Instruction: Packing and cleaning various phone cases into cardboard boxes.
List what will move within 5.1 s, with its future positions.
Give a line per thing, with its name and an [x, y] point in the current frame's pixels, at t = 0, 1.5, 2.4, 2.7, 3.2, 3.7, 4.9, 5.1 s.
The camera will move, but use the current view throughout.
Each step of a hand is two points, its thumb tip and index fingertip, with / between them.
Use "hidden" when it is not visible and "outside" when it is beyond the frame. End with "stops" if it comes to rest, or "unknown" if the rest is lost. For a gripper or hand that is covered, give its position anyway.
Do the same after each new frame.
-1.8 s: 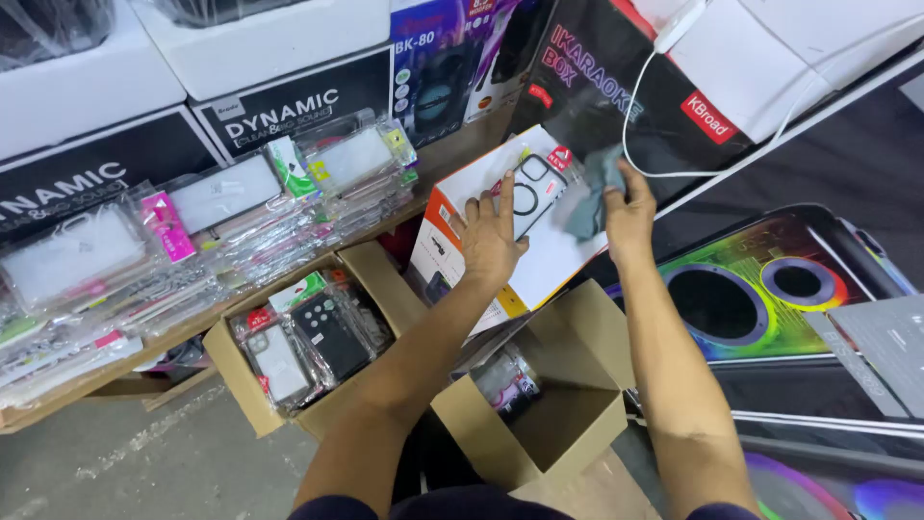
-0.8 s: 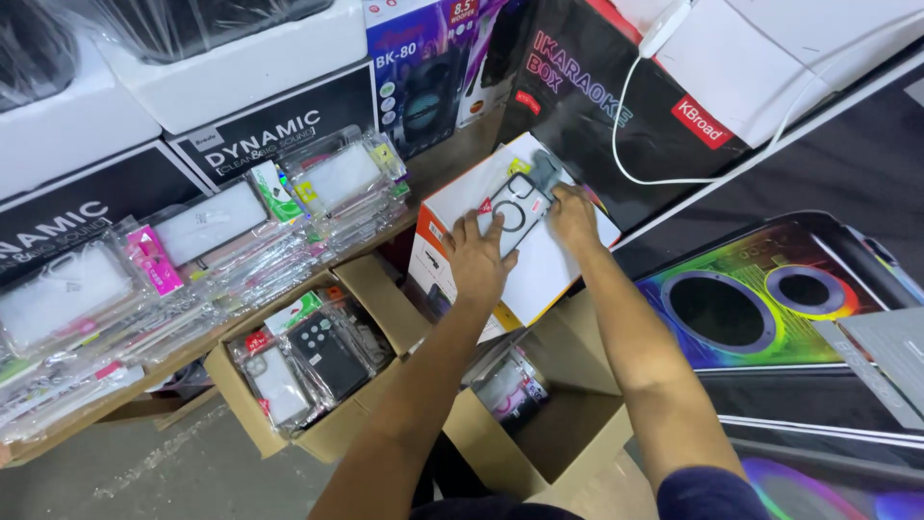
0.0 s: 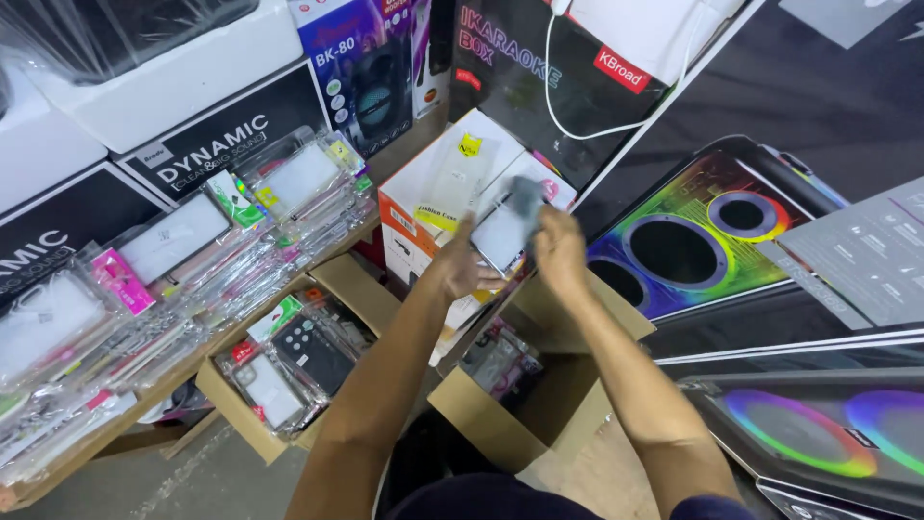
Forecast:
grey-green cleaning cloth: [525, 199] [533, 195] [533, 195] [533, 195] [519, 176] [439, 181] [487, 191] [448, 199]
packaged clear case with black ring: [505, 231] [356, 317] [247, 416] [258, 397] stops
packaged clear case with yellow labels: [458, 179] [458, 179] [458, 179] [458, 179] [470, 186] [486, 197] [483, 212] [480, 213]
left hand: [470, 212]/[481, 232] [336, 359]/[299, 345] [277, 432]/[235, 429] [329, 310]/[293, 280] [452, 234]/[427, 178] [462, 243]/[433, 187] [443, 205]/[446, 226] [444, 229]/[437, 226]
right hand: [543, 234]/[536, 214] [377, 319]/[384, 301] [284, 410]/[265, 401] [370, 291]/[353, 282] [525, 194]/[519, 178] [460, 212]/[447, 201] [502, 233]/[492, 213] [469, 232]/[453, 209]

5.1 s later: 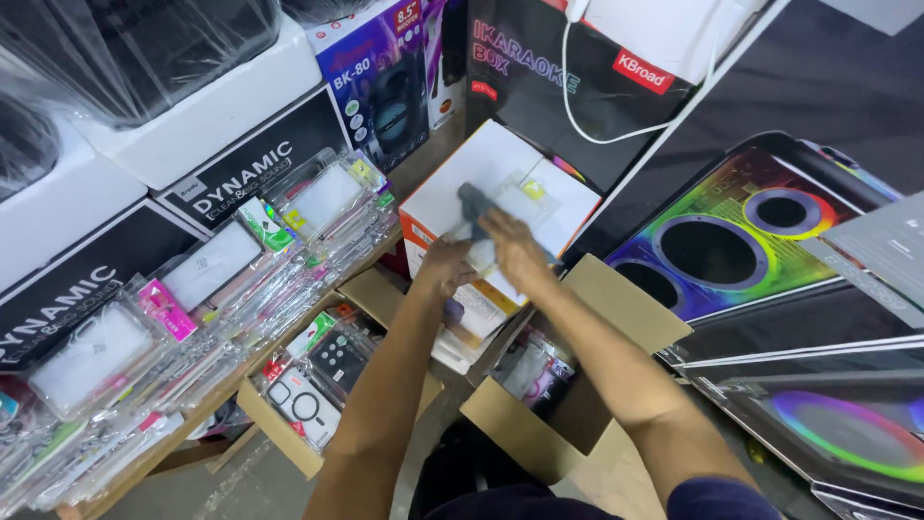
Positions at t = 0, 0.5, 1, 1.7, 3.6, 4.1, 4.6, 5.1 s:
grey-green cleaning cloth: [475, 208] [533, 174] [527, 235] stops
packaged clear case with yellow labels: [505, 220] [496, 233] [411, 283] [308, 390] [366, 379] stops
plain clear case in white-topped bag: hidden hidden hidden hidden hidden hidden [515, 390] [563, 401]
stack of packaged cases with black-edged case on top: hidden hidden hidden hidden [503, 363] [502, 359] [514, 361] [552, 368]
left hand: [472, 238]/[464, 235] [462, 255]/[451, 252] [423, 348]/[418, 322] [314, 436]/[302, 421] [509, 368]/[511, 367] [511, 361]/[512, 361] [512, 363]/[518, 349] [545, 367]/[532, 332]
right hand: [498, 240]/[481, 218] [543, 200]/[543, 189] [423, 302]/[430, 286] [340, 400]/[338, 372] [508, 368]/[517, 355] [503, 369]/[508, 363] [513, 381]/[522, 383] [568, 392]/[580, 377]

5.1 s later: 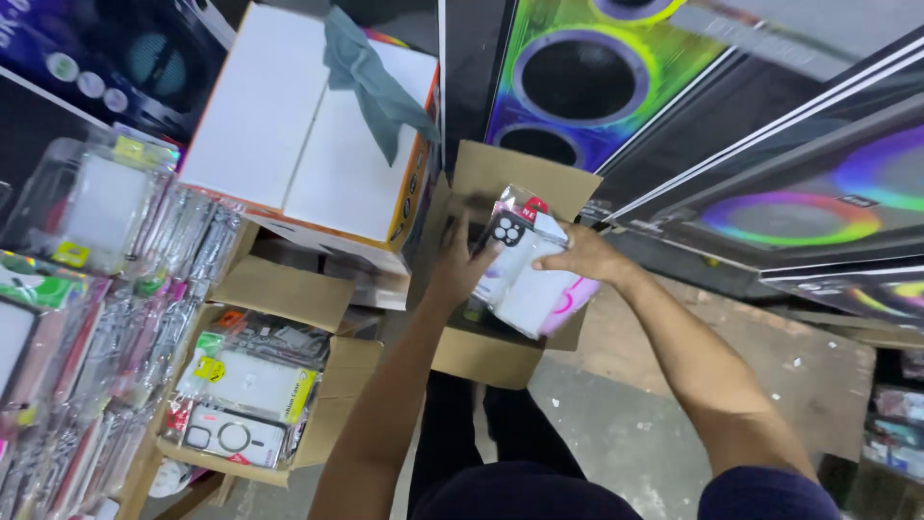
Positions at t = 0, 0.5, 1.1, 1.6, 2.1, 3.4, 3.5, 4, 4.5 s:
plain clear case in white-topped bag: [534, 283] [586, 259] [323, 114] [311, 80] [331, 100] [385, 86] [380, 89] [392, 56] [333, 85]
packaged pink case with ring: [569, 299] [636, 260] [392, 137] [370, 128] [356, 164] [385, 104] [378, 103] [396, 74] [334, 96]
stack of packaged cases with black-edged case on top: [507, 251] [523, 217] [249, 86] [255, 90] [258, 97] [284, 92] [304, 95] [302, 92] [294, 81]
left hand: [498, 253]/[466, 217] [532, 257]/[520, 233] [259, 117]/[246, 110] [258, 100]/[237, 85] [251, 98]/[233, 84] [292, 94]/[261, 67] [310, 95]/[270, 67] [314, 104]/[259, 60] [292, 89]/[247, 49]
right hand: [536, 272]/[543, 245] [586, 232]/[586, 195] [298, 70]/[301, 38] [295, 45]/outside [318, 113]/[322, 62] [370, 157]/[393, 92] [354, 153]/[386, 85] [391, 137]/[413, 81] [324, 147]/[348, 81]

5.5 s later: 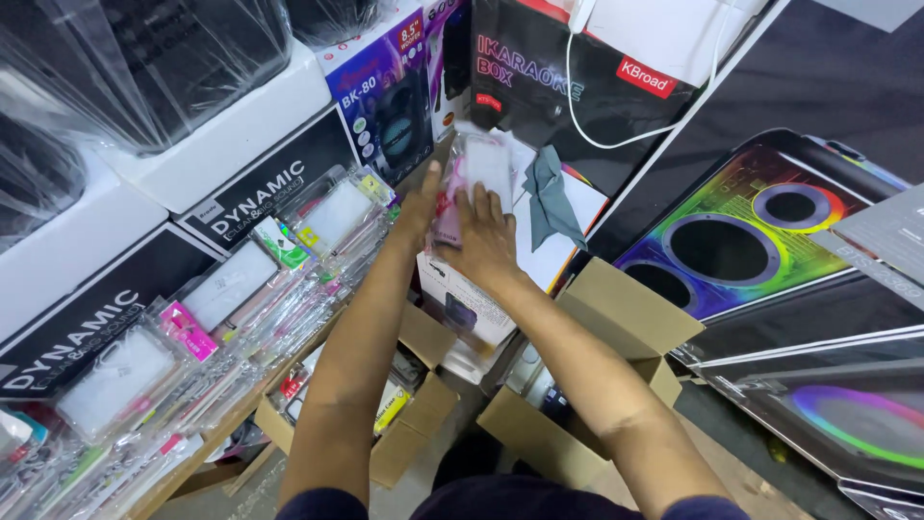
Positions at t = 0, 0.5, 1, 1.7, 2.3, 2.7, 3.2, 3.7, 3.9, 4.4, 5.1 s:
grey-green cleaning cloth: [550, 199] [539, 164] [569, 192] [647, 266] [616, 305] [567, 294] [542, 252] [543, 219] [567, 220] [630, 264] [555, 247]
plain clear case in white-topped bag: [482, 176] [485, 177] [476, 175] [561, 235] [547, 248] [549, 249] [541, 250] [532, 257] [537, 257] stops
packaged pink case with ring: [458, 202] [475, 210] stops
stack of packaged cases with black-edged case on top: [446, 224] [470, 250] stops
left hand: [438, 166]/[446, 191] [480, 197]/[441, 173] [464, 189]/[449, 178] [543, 249]/[540, 233] [544, 274]/[535, 253] [562, 308]/[526, 258] [561, 315]/[519, 260] [561, 311]/[543, 280] [558, 311]/[540, 283] [567, 304]/[552, 273] [530, 281]/[515, 272]
right hand: [442, 247]/[462, 189] [532, 201]/[544, 179] [587, 215]/[582, 199] [641, 261]/[639, 252] [617, 290]/[613, 281] [566, 300]/[557, 281] [555, 277]/[542, 252] [553, 231]/[534, 215] [575, 234]/[560, 222] [642, 251]/[623, 238] [566, 272]/[548, 246]

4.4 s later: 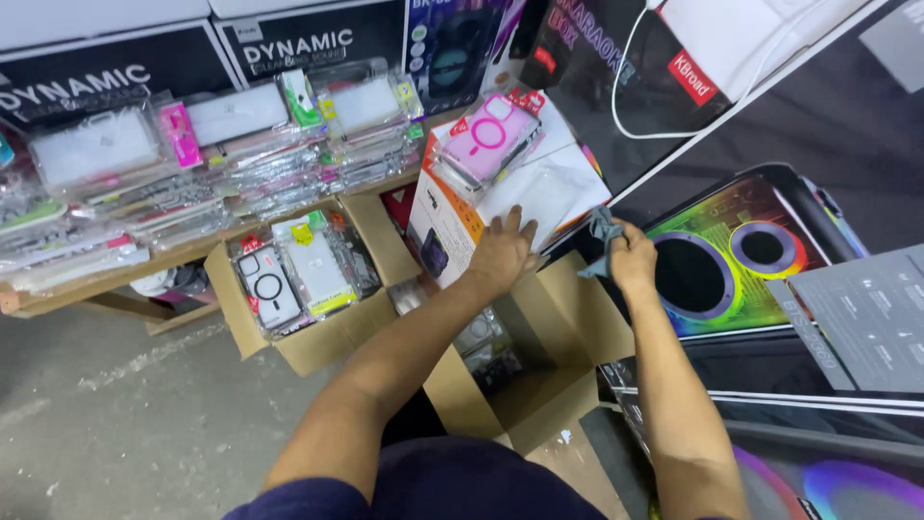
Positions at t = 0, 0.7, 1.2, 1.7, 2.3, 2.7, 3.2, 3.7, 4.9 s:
grey-green cleaning cloth: [603, 238] [549, 196] [554, 168] [597, 205] [584, 198] [576, 194] [576, 194] [576, 194] [574, 176]
plain clear case in white-topped bag: [534, 199] [530, 209] [529, 209] [533, 203] [506, 200] [379, 233] [321, 223] [276, 205] hidden
left hand: [533, 253]/[533, 221] [510, 223]/[500, 212] [508, 228]/[504, 213] [515, 228]/[512, 208] [503, 288]/[498, 246] [375, 269]/[359, 248] [314, 235]/[294, 210] [266, 215]/[257, 212] [489, 175]/[475, 119]
right hand: [620, 240]/[609, 222] [546, 227]/[541, 196] [552, 202]/[544, 171] [607, 214]/[599, 198] [526, 220]/[528, 191] [393, 246]/[392, 247] [345, 237]/[356, 238] [298, 211]/[294, 199] [567, 198]/[569, 179]

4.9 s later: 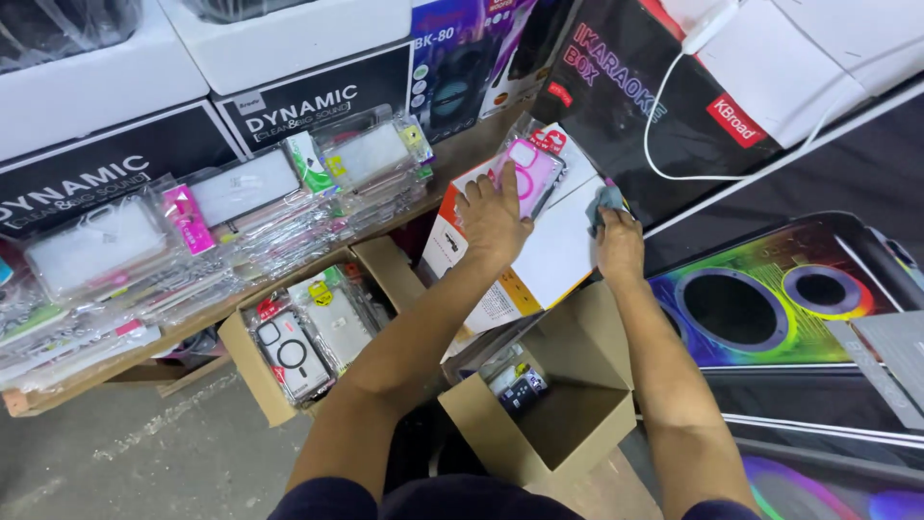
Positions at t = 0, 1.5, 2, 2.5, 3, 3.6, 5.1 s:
grey-green cleaning cloth: [605, 205] [570, 235] [628, 209] [665, 261] [574, 256] [594, 260] [603, 242]
packaged pink case with ring: [525, 176] [604, 245] [592, 249] [599, 254] [595, 243] [600, 247] [369, 263]
left hand: [524, 220]/[505, 164] [579, 297]/[580, 233] [597, 289]/[595, 258] [592, 298]/[604, 266] [572, 268]/[560, 261] [571, 271]/[558, 267] [351, 285]/[341, 267]
right hand: [601, 229]/[600, 210] [586, 280]/[570, 259] [630, 240]/[623, 220] [682, 282]/[669, 268] [596, 299]/[582, 264] [604, 301]/[593, 266] [381, 273]/[384, 252]

